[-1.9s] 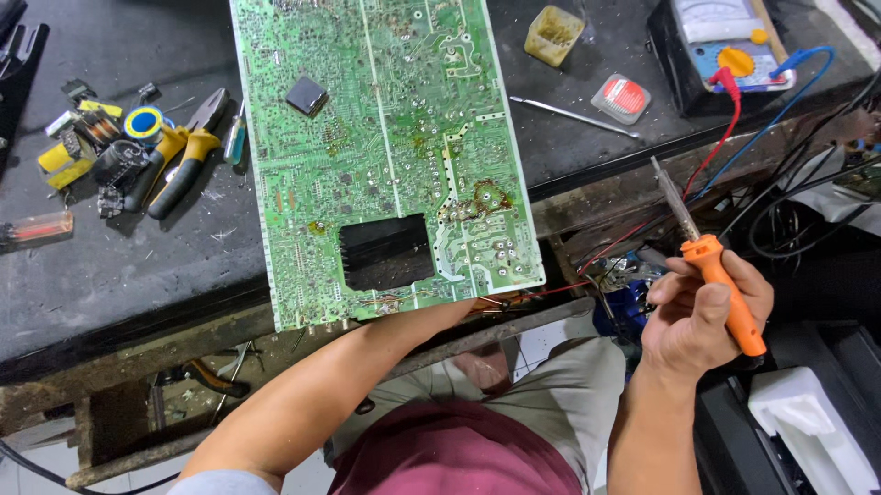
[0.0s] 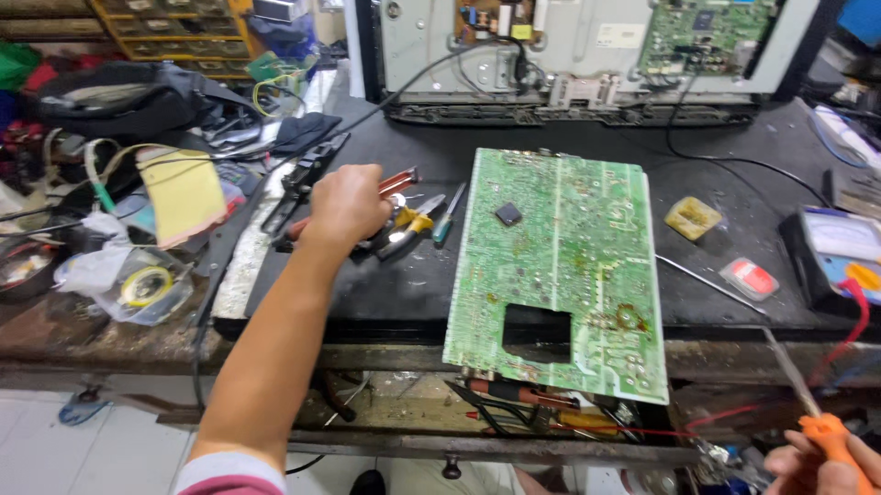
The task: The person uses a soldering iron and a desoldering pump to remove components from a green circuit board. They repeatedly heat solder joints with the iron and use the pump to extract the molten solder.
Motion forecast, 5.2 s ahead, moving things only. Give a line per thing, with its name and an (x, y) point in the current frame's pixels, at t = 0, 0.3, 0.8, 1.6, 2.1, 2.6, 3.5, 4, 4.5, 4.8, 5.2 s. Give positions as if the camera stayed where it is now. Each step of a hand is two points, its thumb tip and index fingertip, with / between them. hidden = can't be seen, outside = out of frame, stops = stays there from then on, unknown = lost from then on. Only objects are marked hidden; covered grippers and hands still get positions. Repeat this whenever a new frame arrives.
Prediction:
orange-handled soldering iron: hidden (766, 417) (702, 378) (692, 357) (694, 355) (686, 355) (694, 336) (687, 343) stops
red and black desoldering pump: (351, 203) (372, 252) (401, 289) (404, 291) (404, 292) (406, 292) (418, 257) (527, 316) (557, 217) (581, 200) (589, 208)
green circuit board with cut-out: (557, 264) (557, 264) (546, 265) stops
left hand: (382, 204)/(370, 197) (403, 264)/(375, 274) (435, 277)/(431, 279) (442, 287)/(436, 288) (441, 288)/(435, 290) (439, 289)/(434, 281) (432, 255)/(447, 250) (520, 278)/(556, 339) (585, 225)/(587, 202) (605, 200)/(605, 187) (610, 206)/(611, 196)

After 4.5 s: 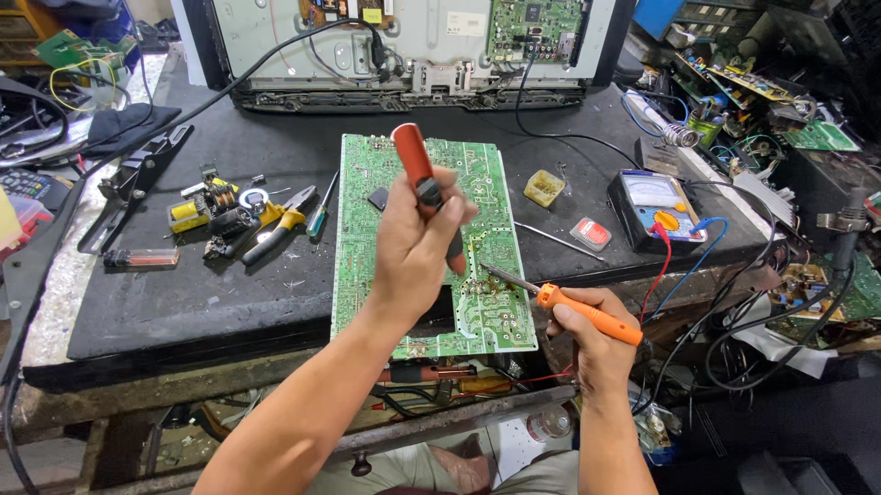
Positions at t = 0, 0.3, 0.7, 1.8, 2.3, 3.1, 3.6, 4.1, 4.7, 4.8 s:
red and black desoldering pump: (431, 197) (452, 179) (463, 188) (415, 280) (383, 265) (298, 255) (364, 182) (446, 180) stops
left hand: (456, 201)/(455, 180) (472, 177)/(471, 166) (479, 183)/(481, 175) (410, 245)/(438, 239) (378, 233)/(391, 224) (283, 219)/(293, 220) (384, 176)/(376, 154) (461, 172)/(460, 163) (460, 178)/(460, 166) (463, 181)/(463, 167)

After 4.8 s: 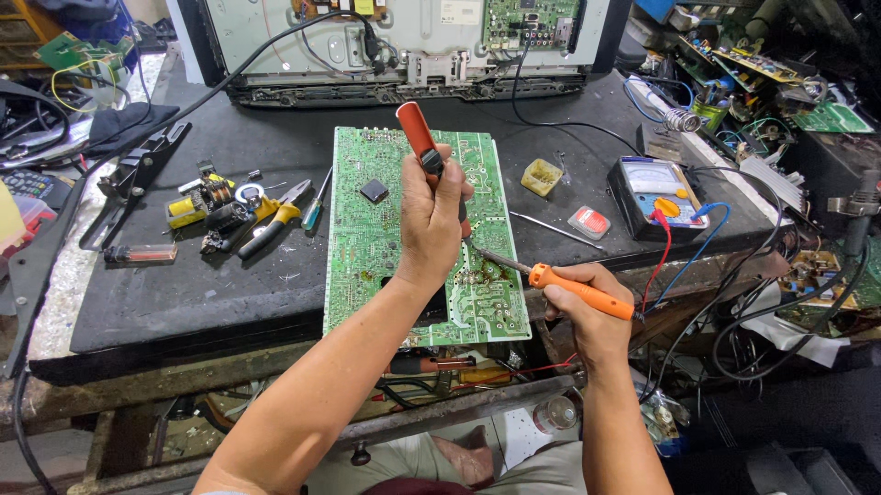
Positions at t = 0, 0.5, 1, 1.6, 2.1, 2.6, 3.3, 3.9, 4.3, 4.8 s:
orange-handled soldering iron: (549, 279) (566, 287) (564, 285) (552, 280) (559, 270) (560, 267) (558, 267) (558, 266) (556, 273) (552, 275)
red and black desoldering pump: (436, 173) (479, 188) (401, 293) (346, 295) (272, 279) (291, 286) (297, 287) (299, 286) (265, 256) (439, 158)
left hand: (450, 170)/(451, 156) (494, 191)/(495, 182) (355, 261)/(420, 312) (351, 263)/(369, 251) (283, 251)/(291, 245) (325, 275)/(320, 265) (332, 285)/(329, 265) (332, 284)/(328, 263) (299, 252)/(293, 234) (454, 159)/(461, 147)
right hand: (549, 288)/(558, 271) (567, 292)/(576, 276) (567, 293)/(575, 278) (555, 287)/(562, 275) (560, 279)/(566, 261) (566, 273)/(569, 257) (563, 275)/(566, 257) (563, 276)/(565, 256) (560, 280)/(564, 263) (552, 285)/(558, 267)

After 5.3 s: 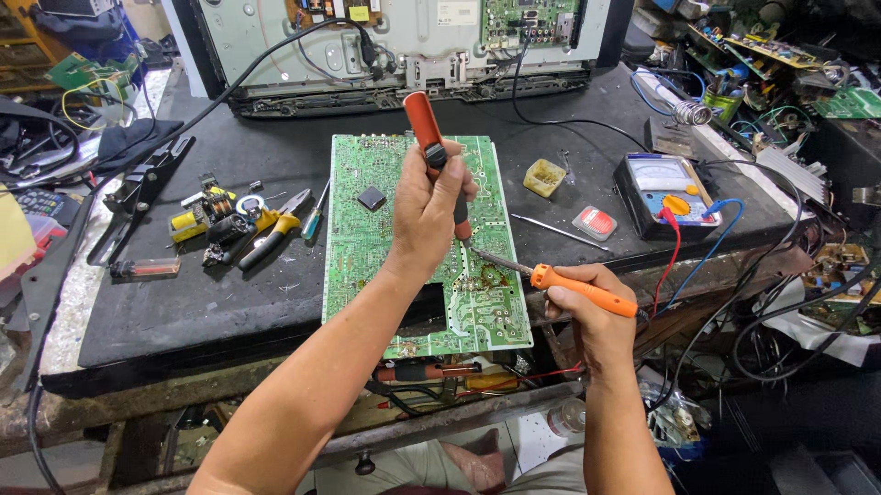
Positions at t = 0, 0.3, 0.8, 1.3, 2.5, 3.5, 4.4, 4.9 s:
orange-handled soldering iron: (552, 281) (551, 280) (555, 276) (564, 281) (555, 280) (557, 267) (556, 219) (549, 270)
red and black desoldering pump: (439, 168) (443, 169) (468, 185) (417, 324) (296, 277) (316, 270) stops
left hand: (455, 162)/(458, 152) (459, 164)/(462, 154) (492, 210)/(497, 196) (410, 310)/(440, 340) (307, 240)/(315, 238) (346, 260)/(333, 247) stops
right hand: (554, 290)/(559, 272) (554, 291)/(559, 273) (562, 277)/(570, 269) (574, 285)/(577, 279) (558, 286)/(569, 275) (554, 278)/(566, 261) (557, 219)/(560, 210) (548, 273)/(559, 261)

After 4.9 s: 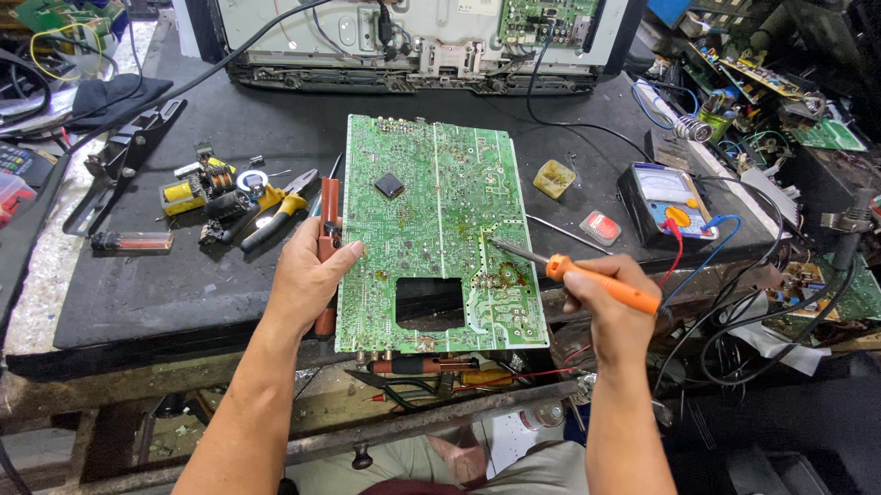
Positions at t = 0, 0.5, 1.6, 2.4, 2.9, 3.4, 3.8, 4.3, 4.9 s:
orange-handled soldering iron: (569, 272) (563, 285) (555, 291) (557, 287) (558, 287) (558, 287) (555, 286) (556, 285) (626, 303)
red and black desoldering pump: (328, 253) (327, 255) (455, 151) (469, 152) (466, 154) (470, 157) (457, 150) (463, 153) (516, 169)
left hand: (358, 246)/(344, 233) (357, 248)/(344, 236) (473, 146)/(474, 132) (487, 147)/(483, 136) (490, 159)/(481, 138) (489, 158)/(484, 126) (472, 144)/(470, 131) (476, 146)/(478, 136) (531, 180)/(529, 171)
right hand: (569, 275)/(578, 264) (565, 290)/(575, 282) (552, 295)/(566, 285) (554, 293)/(567, 282) (556, 292)/(568, 282) (558, 293)/(569, 282) (555, 292)/(566, 284) (555, 293)/(565, 283) (627, 312)/(640, 309)

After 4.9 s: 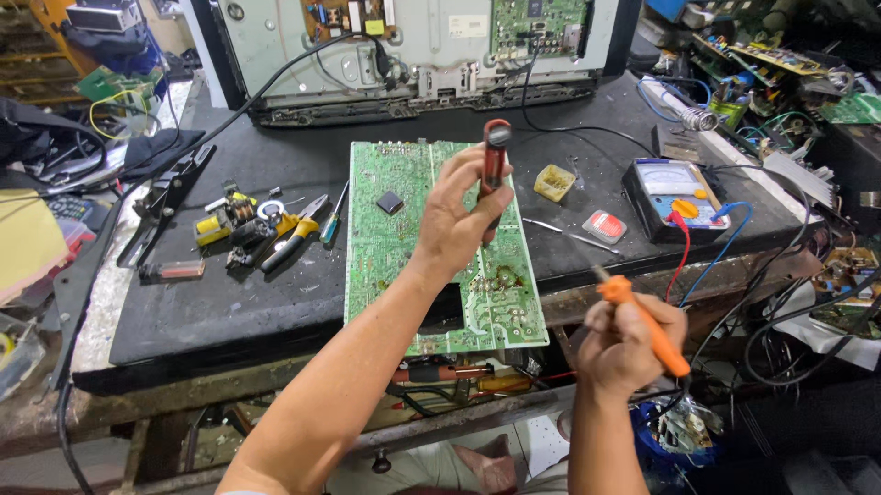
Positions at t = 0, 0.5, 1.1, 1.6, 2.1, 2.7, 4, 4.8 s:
orange-handled soldering iron: (622, 298) (581, 291) (561, 280) (559, 279) (561, 275) (560, 276) (565, 283) (569, 282)
red and black desoldering pump: (491, 179) (425, 267) (407, 256) (420, 189) (450, 168) (459, 171) (361, 275) (432, 188)
left hand: (505, 187)/(505, 179) (367, 230)/(442, 282) (411, 244)/(426, 227) (440, 185)/(441, 174) (468, 161)/(468, 156) (476, 162)/(477, 158) (361, 249)/(383, 237) (449, 185)/(450, 175)
right hand: (623, 308)/(637, 304) (587, 295)/(595, 286) (566, 284)/(576, 275) (565, 283)/(574, 274) (565, 282)/(572, 270) (564, 285)/(574, 272) (574, 283)/(578, 276) (576, 284)/(581, 275)

